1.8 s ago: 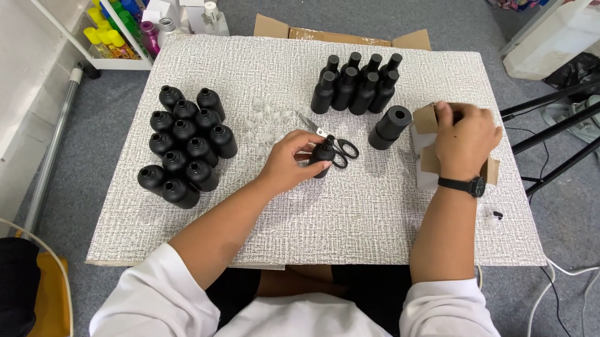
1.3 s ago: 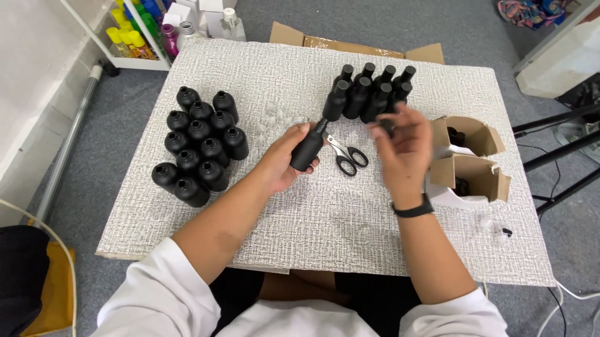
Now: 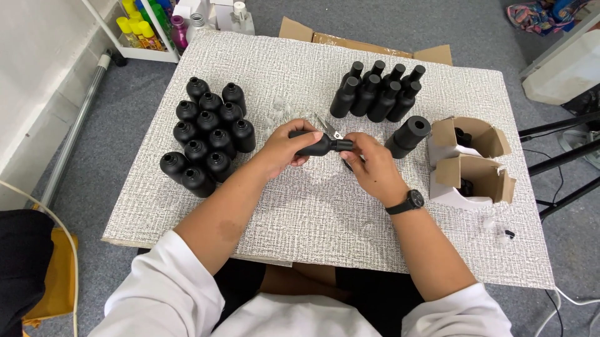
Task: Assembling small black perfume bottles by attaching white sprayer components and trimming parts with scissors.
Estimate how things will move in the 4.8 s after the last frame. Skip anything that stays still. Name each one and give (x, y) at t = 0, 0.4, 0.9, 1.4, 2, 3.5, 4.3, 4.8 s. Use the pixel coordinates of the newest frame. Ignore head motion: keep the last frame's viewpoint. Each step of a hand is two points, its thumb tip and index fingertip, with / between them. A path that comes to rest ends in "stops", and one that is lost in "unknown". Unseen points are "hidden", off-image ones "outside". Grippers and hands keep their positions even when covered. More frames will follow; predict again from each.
small black bottle: (312, 143) (315, 144) (320, 151) (330, 172) (338, 175) (314, 173) (327, 148) (320, 130)
black bottle cap: (344, 145) (346, 150) (346, 154) (353, 160) (363, 169) hidden (347, 134) (324, 105)
left hand: (320, 135)/(320, 136) (323, 143)/(323, 137) (332, 155)/(327, 138) (338, 152)/(342, 174) (346, 178)/(339, 195) (317, 192)/(318, 187) (338, 169)/(330, 148) (321, 158)/(316, 126)
right hand: (343, 151)/(345, 142) (350, 147)/(343, 158) (350, 144)/(351, 170) (352, 170)/(364, 174) (377, 145)/(362, 171) (330, 151)/(337, 169) (334, 125)/(341, 130) (320, 133)/(325, 117)

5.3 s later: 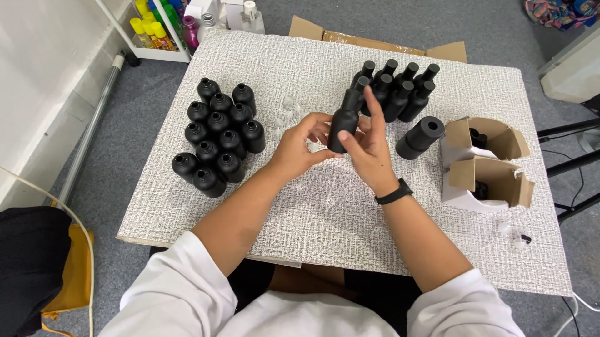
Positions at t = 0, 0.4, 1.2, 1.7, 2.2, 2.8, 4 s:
small black bottle: (343, 128) (345, 135) (340, 128) (336, 124) (333, 136) (328, 140) (325, 140)
black bottle cap: (352, 99) (356, 109) (349, 100) (347, 97) (346, 113) hidden (345, 138)
left hand: (341, 157)/(333, 119) (339, 160)/(338, 124) (342, 155)/(330, 114) (335, 146)/(326, 111) (337, 159)/(339, 112) (323, 155)/(341, 119) (335, 152)/(331, 140)
right hand: (342, 131)/(368, 91) (342, 140)/(365, 96) (342, 133)/(348, 107) (329, 143)/(361, 92) (336, 139)/(349, 102) (348, 129)/(345, 118) (342, 142)/(339, 129)

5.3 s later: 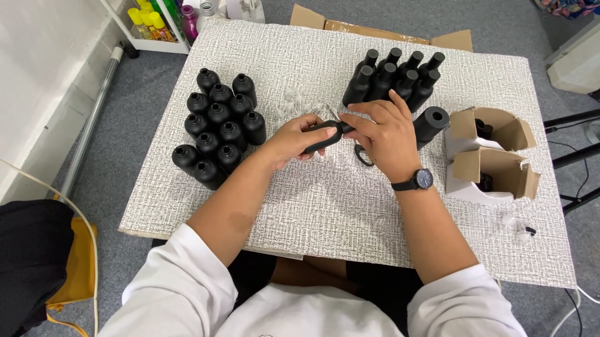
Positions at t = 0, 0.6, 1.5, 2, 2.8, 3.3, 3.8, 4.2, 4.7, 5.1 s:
small black bottle: (322, 135) (327, 132) (335, 134) (335, 133) (334, 132) (335, 135) (336, 133) (333, 133) (337, 143) (334, 127)
black bottle cap: (346, 126) (354, 127) (354, 114) (355, 118) (353, 116) (354, 117) (356, 115) (354, 116) (355, 119) (353, 114)
left hand: (332, 131)/(329, 133) (340, 141)/(334, 123) (340, 141)/(335, 122) (346, 148)/(337, 128) (348, 146)/(331, 122) (347, 142)/(340, 141) (347, 145)/(339, 135) (346, 148)/(327, 127) (345, 137)/(347, 141) (348, 144)/(336, 113)
right hand: (342, 134)/(342, 116) (348, 131)/(348, 118) (357, 119)/(362, 101) (357, 115)/(358, 103) (357, 115)/(356, 101) (360, 116)/(355, 102) (363, 116)/(357, 99) (356, 117)/(353, 100) (361, 118)/(353, 103) (368, 108)/(349, 99)

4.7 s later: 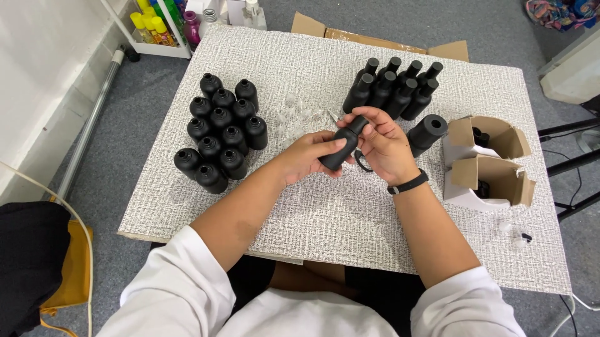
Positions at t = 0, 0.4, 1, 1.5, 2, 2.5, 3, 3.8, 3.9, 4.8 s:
small black bottle: (339, 148) (336, 132) (342, 126) (365, 113) (338, 129) (336, 126) (328, 132) (352, 136) (371, 128) (437, 105)
black bottle cap: (357, 124) (355, 120) (353, 152) (334, 125) (317, 111) (345, 105) (350, 117) (376, 119) (398, 111) (456, 85)
left hand: (347, 142)/(349, 146) (350, 149)/(338, 119) (336, 144)/(350, 119) (342, 136)/(337, 121) (323, 113)/(322, 109) (338, 133)/(334, 103) (342, 142)/(329, 117) (357, 158)/(346, 116) (355, 157)/(347, 119) (354, 159)/(355, 128)
right hand: (363, 124)/(355, 109) (370, 115)/(351, 106) (351, 138)/(346, 104) (347, 128)/(386, 108) (332, 144)/(349, 116) (328, 143)/(345, 118) (346, 141)/(346, 116) (362, 126)/(370, 112) (382, 120)/(390, 105) (447, 97)/(451, 85)

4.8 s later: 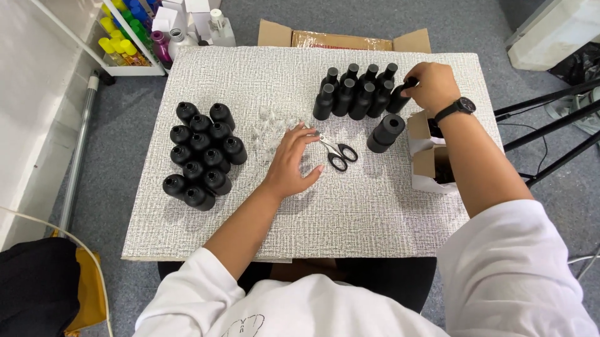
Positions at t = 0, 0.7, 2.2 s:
left hand: (323, 165)/(319, 138) (279, 148)/(276, 137) (264, 139)/(269, 136)
right hand: (404, 93)/(407, 81) (350, 96)/(356, 82) (322, 122)/(320, 116)

